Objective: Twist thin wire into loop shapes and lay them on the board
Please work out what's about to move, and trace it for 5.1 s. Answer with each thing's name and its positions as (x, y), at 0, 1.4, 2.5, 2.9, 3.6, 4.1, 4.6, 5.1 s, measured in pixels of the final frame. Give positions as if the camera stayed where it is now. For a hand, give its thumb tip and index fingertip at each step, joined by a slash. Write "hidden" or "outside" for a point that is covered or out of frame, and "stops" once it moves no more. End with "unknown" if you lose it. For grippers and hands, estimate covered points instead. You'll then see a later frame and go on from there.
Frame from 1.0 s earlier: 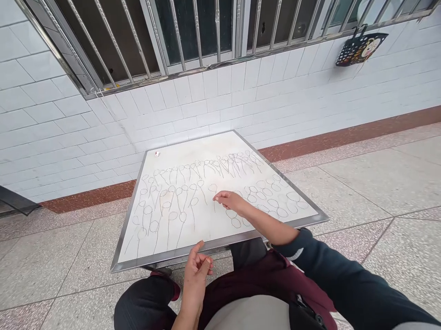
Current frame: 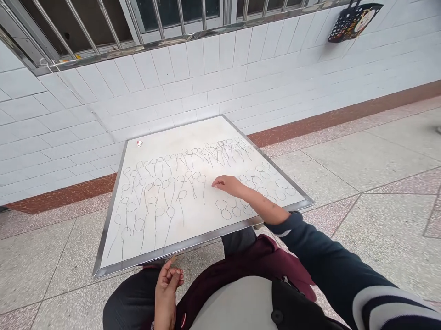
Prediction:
thin wire loop: hidden (189, 233) (180, 252) (178, 252) (179, 252) (175, 254) (160, 262) (162, 259)
left hand: (180, 269)/(175, 258) (183, 250)/(176, 232) (180, 263)/(173, 243) (174, 263)/(170, 243) (183, 264)/(178, 242) (177, 265)/(166, 240) (150, 265)/(135, 245) (155, 259)/(145, 242)
right hand: (215, 185)/(213, 187) (195, 225)/(190, 218) (187, 254)/(183, 250) (186, 255)/(181, 253) (185, 255)/(178, 252) (184, 257)/(178, 251) (188, 252)/(183, 251) (193, 256)/(185, 259)

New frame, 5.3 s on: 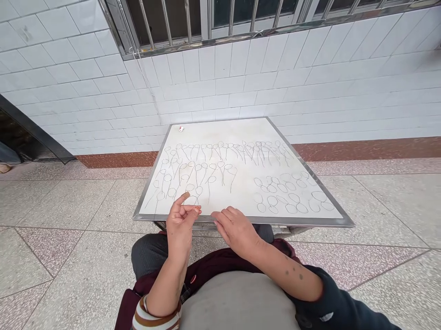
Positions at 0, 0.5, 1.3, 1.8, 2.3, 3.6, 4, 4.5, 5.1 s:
thin wire loop: (199, 211) (199, 204) (202, 203) (204, 202) (203, 205) (195, 204) (195, 203) (197, 201) (203, 201)
left hand: (197, 207)/(189, 194) (201, 205)/(190, 192) (207, 205)/(197, 193) (208, 207)/(199, 193) (205, 206)/(197, 192) (195, 202)/(187, 188) (194, 199)/(187, 186) (199, 197)/(192, 182) (206, 200)/(200, 182)
right hand: (217, 222)/(212, 220) (208, 215)/(207, 217) (212, 214)/(210, 216) (212, 213)/(213, 221) (213, 217)/(210, 220) (217, 223)/(212, 223) (222, 222)/(214, 220) (216, 220)/(213, 213) (213, 215)/(209, 217)

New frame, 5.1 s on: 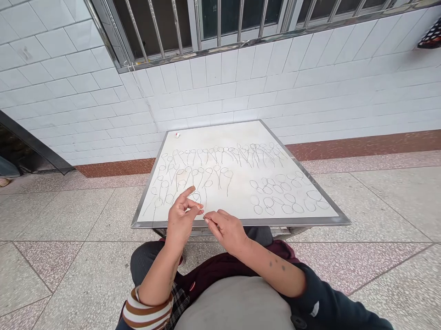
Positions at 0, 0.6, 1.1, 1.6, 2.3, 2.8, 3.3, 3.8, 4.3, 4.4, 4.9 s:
thin wire loop: (198, 206) (209, 208) (212, 203) (217, 202) (238, 172) stops
thin wire loop: hidden hidden hidden hidden hidden hidden hidden hidden (224, 200) (223, 205) (211, 210)
left hand: (201, 205)/(195, 187) (212, 214)/(205, 189) (214, 212)/(213, 203) (225, 221)/(224, 215) (230, 228)/(227, 225) (228, 224)/(225, 217) (227, 222)/(224, 214) (226, 223)/(223, 215) (220, 209)/(218, 201) (219, 210)/(216, 201) (215, 213)/(208, 202)
right hand: (209, 220)/(206, 222) (213, 202)/(210, 201) (215, 195)/(214, 196) (220, 194)/(218, 195) (238, 164)/(239, 164) (247, 154)/(244, 155) (257, 190)/(254, 191) (251, 192)/(250, 194) (223, 188)/(222, 194) (220, 190)/(219, 196) (211, 202)/(206, 207)

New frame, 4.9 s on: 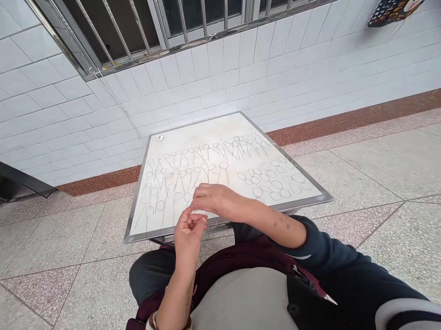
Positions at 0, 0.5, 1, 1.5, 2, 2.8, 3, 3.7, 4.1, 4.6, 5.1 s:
thin wire loop: (200, 214) (197, 214) (188, 213) (184, 210) (185, 211) (191, 212) (192, 213) (196, 214) (197, 212) (184, 211) (182, 220)
left hand: (205, 216)/(197, 205) (198, 216)/(192, 205) (185, 210)/(174, 195) (185, 208)/(177, 192) (187, 206)/(181, 189) (195, 211)/(190, 194) (196, 213)/(192, 195) (199, 215)/(196, 197) (201, 214)/(197, 195) (189, 212)/(185, 194) (188, 220)/(178, 192)
right hand: (198, 206)/(194, 212) (202, 214)/(200, 217) (211, 210)/(208, 211) (203, 222)/(201, 224) (211, 225)/(201, 224) (200, 219)/(198, 219) (204, 220)/(199, 222) (205, 219)/(203, 223) (208, 220)/(202, 221) (216, 225)/(208, 226) (219, 219)/(211, 219)

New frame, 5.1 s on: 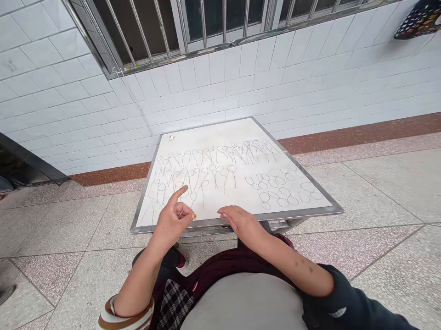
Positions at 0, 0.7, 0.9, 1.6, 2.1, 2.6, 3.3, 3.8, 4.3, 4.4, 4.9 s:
thin wire loop: (189, 214) (204, 212) (205, 211) (209, 210) (220, 200) (221, 199) (224, 187) (241, 168) stops
left hand: (196, 215)/(187, 188) (209, 217)/(197, 196) (209, 217)/(199, 199) (214, 222)/(201, 200) (221, 232)/(210, 210) (223, 234)/(214, 215) (213, 231)/(206, 215) (212, 242)/(214, 232) (213, 242)/(217, 233) (213, 241)/(215, 232) (212, 238)/(212, 227)
right hand: (224, 218)/(216, 217) (209, 211)/(209, 212) (209, 214)/(210, 211) (211, 211)/(216, 211) (221, 200)/(226, 201) (221, 199)/(227, 201) (226, 188)/(229, 190) (239, 168)/(242, 167) (239, 166)/(242, 164) (243, 162)/(244, 161) (254, 167)/(253, 167)

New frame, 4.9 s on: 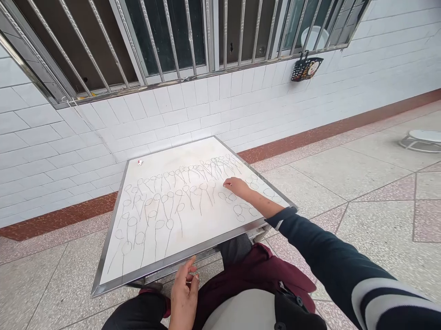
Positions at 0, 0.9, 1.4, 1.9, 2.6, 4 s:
thin wire loop: hidden hidden (197, 220) (194, 229) (185, 232) (178, 231)
left hand: (197, 273)/(195, 259) (196, 265)/(193, 252) (200, 231)/(190, 218) (199, 238)/(188, 223) (190, 239)/(179, 226) (183, 238)/(174, 226)
right hand: (226, 184)/(225, 184) (218, 189)/(220, 191) (201, 214)/(203, 218) (197, 224)/(199, 227) (193, 241)/(192, 233) (198, 246)/(188, 233)

